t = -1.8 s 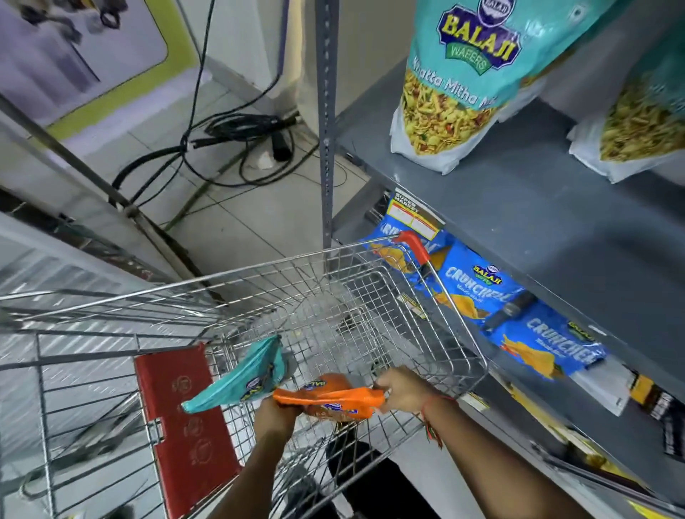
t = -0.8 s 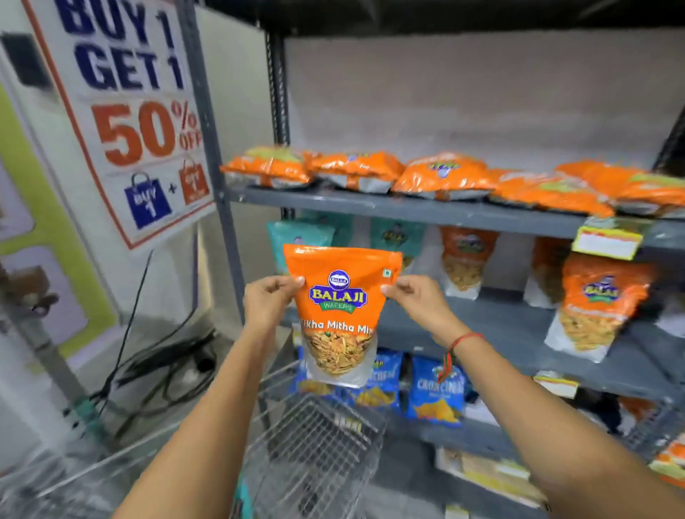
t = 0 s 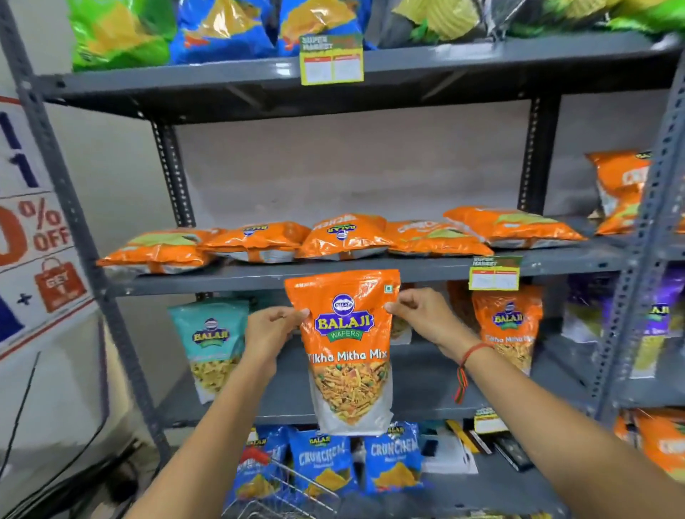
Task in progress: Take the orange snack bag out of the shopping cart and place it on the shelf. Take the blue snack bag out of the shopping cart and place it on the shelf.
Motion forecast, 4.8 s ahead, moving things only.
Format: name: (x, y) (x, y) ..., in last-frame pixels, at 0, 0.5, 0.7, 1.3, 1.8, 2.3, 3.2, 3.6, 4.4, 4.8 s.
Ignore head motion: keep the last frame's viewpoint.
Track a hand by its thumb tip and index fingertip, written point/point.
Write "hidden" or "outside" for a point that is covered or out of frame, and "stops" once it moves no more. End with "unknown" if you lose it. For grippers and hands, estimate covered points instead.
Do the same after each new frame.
orange Balaji snack bag: (347, 351) (401, 351) (404, 351) (403, 345) (411, 346) stops
teal-blue Balaji snack bag: outside outside outside outside outside outside outside (235, 371) (291, 328) (297, 349)
left hand: (309, 312)/(307, 320) (382, 320)/(380, 328) (387, 319)/(385, 326) (351, 315)/(344, 313) (98, 473)/(87, 477) outside outside (185, 349)/(188, 351) (250, 292)/(249, 293) (265, 328)/(263, 327)
right hand: (385, 304)/(391, 316) (436, 317)/(448, 331) (437, 316)/(447, 329) (404, 296)/(419, 300) (219, 409)/(217, 395) outside (196, 516)/outside (274, 337)/(293, 347) (326, 290)/(343, 306) (323, 327)/(335, 341)

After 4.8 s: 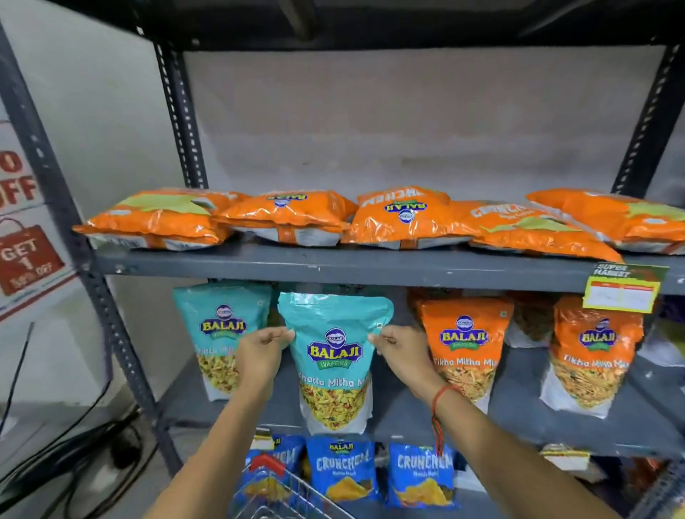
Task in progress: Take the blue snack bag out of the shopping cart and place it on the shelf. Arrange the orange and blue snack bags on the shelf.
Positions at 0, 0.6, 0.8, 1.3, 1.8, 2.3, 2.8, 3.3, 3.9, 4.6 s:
teal-blue Balaji snack bag: (335, 362) (348, 343) stops
left hand: (296, 332)/(293, 330) (314, 321)/(312, 320) (315, 332)/(314, 326) (327, 388)/(319, 372) (328, 385)/(319, 373) (428, 411)/(417, 395) (440, 400)/(433, 384) (472, 402)/(460, 394) (580, 408)/(543, 382) (586, 407)/(548, 383)
right hand: (370, 335)/(385, 355) (377, 324)/(383, 340) (375, 340)/(377, 344) (352, 399)/(360, 375) (362, 407)/(386, 370) (481, 413)/(498, 386) (471, 405)/(474, 382) (510, 424)/(527, 393) (614, 418)/(628, 400) (609, 412)/(625, 392)

